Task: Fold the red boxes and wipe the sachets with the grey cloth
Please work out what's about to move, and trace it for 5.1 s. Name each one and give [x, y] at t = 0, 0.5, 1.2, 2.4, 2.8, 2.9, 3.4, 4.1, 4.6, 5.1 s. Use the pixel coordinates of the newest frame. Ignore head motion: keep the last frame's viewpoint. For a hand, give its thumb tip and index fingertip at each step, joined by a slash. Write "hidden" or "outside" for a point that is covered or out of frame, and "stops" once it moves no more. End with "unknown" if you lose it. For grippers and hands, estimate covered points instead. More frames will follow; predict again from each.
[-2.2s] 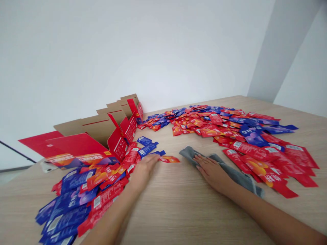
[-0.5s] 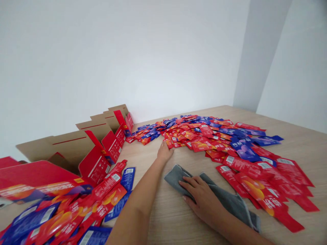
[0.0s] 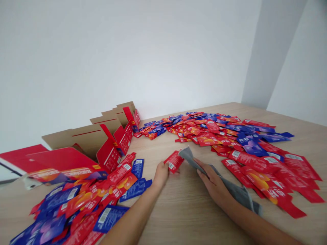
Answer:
grey cloth: [221, 180] [213, 201] [218, 198] [220, 191] [201, 177] [201, 177] [223, 182] [218, 189] [211, 194] [217, 187]
red and orange sachet: [174, 161] [189, 176] [182, 195] hidden hidden hidden hidden hidden hidden hidden
red and orange sachet: hidden hidden hidden hidden [155, 134] [156, 134] [180, 158] [188, 195] [176, 188] [173, 183]
left hand: [169, 163]/[174, 165] [181, 185]/[182, 183] [178, 195]/[183, 197] [153, 153]/[149, 145] [159, 135]/[154, 131] [160, 136]/[157, 132] [183, 165]/[183, 153] [189, 206]/[190, 190] [175, 182]/[176, 180] [157, 172]/[161, 170]
right hand: [198, 173]/[192, 161] [187, 201]/[176, 187] [188, 200]/[180, 184] [189, 192]/[183, 179] [189, 186]/[183, 177] [189, 185]/[182, 176] [204, 168]/[199, 164] [192, 191]/[184, 180] [191, 194]/[183, 176] [191, 189]/[185, 178]

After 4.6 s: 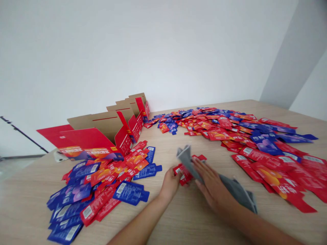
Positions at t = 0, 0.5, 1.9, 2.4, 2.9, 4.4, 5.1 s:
grey cloth: [217, 180] [223, 176] [229, 167] [215, 180] [220, 172] [213, 180] [207, 173]
red and orange sachet: [200, 159] [200, 159] [196, 162] [193, 164] hidden hidden hidden
left hand: [183, 168]/[184, 166] [167, 157]/[170, 157] [186, 168]/[190, 168] [185, 180]/[189, 179] [144, 153]/[144, 143] [187, 188]/[191, 184] unknown
right hand: [198, 178]/[192, 163] [198, 176]/[192, 166] [211, 158]/[206, 156] [195, 183]/[187, 170] [198, 173]/[194, 163] [193, 184]/[186, 171] [194, 183]/[186, 169]

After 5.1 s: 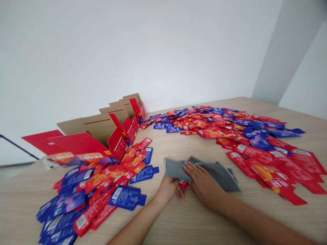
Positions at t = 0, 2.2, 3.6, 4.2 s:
grey cloth: [203, 174] [204, 177] [220, 170] [214, 168]
blue sachet: hidden [185, 183] [129, 160] [137, 161]
right hand: [191, 184]/[182, 171] [190, 184]/[181, 171] [201, 174]/[195, 164] [196, 180]/[191, 166]

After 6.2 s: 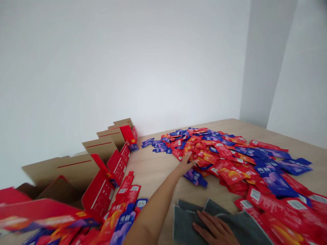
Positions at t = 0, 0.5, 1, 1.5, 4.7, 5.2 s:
grey cloth: [217, 225] [231, 228] outside [216, 238] outside outside
blue sachet: [195, 178] [186, 192] [188, 213] [191, 244] [143, 191] [143, 191]
left hand: [197, 164]/[192, 154] [182, 205]/[183, 193] unknown
right hand: [203, 242]/[191, 225] [214, 232]/[200, 217] outside/[192, 226] [201, 244]/[189, 221] outside outside

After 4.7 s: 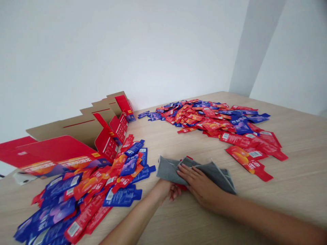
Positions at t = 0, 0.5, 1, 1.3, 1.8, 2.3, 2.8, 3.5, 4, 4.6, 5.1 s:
grey cloth: [197, 174] [198, 158] [258, 147] [240, 155] [202, 156] [187, 177] [212, 172] [222, 154] [192, 180] [202, 174] [207, 166]
red and orange sachet: [249, 162] [249, 162] [214, 158] [196, 156] [183, 161] [175, 173] hidden hidden hidden hidden hidden
red and orange sachet: [187, 130] [187, 130] [187, 130] [187, 130] [187, 130] [187, 130] [187, 130] [188, 131] [184, 163] [178, 170] [180, 158]
right hand: [188, 186]/[177, 173] [203, 159]/[195, 159] [271, 124]/[261, 123] [235, 142]/[235, 146] [196, 160]/[187, 153] [180, 179]/[170, 169] [210, 179]/[200, 172] [210, 152]/[201, 147] [184, 175]/[171, 166] [192, 164]/[181, 158] [199, 159]/[187, 154]

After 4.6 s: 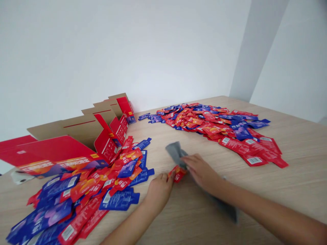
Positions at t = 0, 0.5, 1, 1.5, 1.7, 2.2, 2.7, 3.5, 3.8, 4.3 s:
grey cloth: [202, 178] [207, 170] [214, 173] [221, 165] [229, 171] [249, 149] [240, 160] [226, 175] [203, 188] [229, 178]
red and orange sachet: [177, 174] [180, 161] [188, 157] [179, 158] [140, 150] hidden hidden hidden hidden hidden
red and orange sachet: hidden hidden hidden hidden hidden [210, 131] [196, 156] [185, 167] [184, 176] hidden
left hand: [166, 183]/[172, 177] [159, 175]/[167, 168] [184, 161]/[185, 156] [168, 163]/[171, 165] [145, 155]/[148, 158] [204, 137]/[207, 126] [187, 161]/[192, 159] [183, 171]/[183, 175] [185, 174]/[182, 178] [160, 154]/[161, 157]
right hand: [192, 167]/[180, 161] [199, 163]/[187, 157] [201, 160]/[190, 157] [210, 157]/[198, 153] [216, 158]/[204, 155] [246, 134]/[240, 129] [231, 143]/[224, 138] [211, 155]/[200, 150] [193, 176]/[181, 167] [207, 165]/[200, 156]

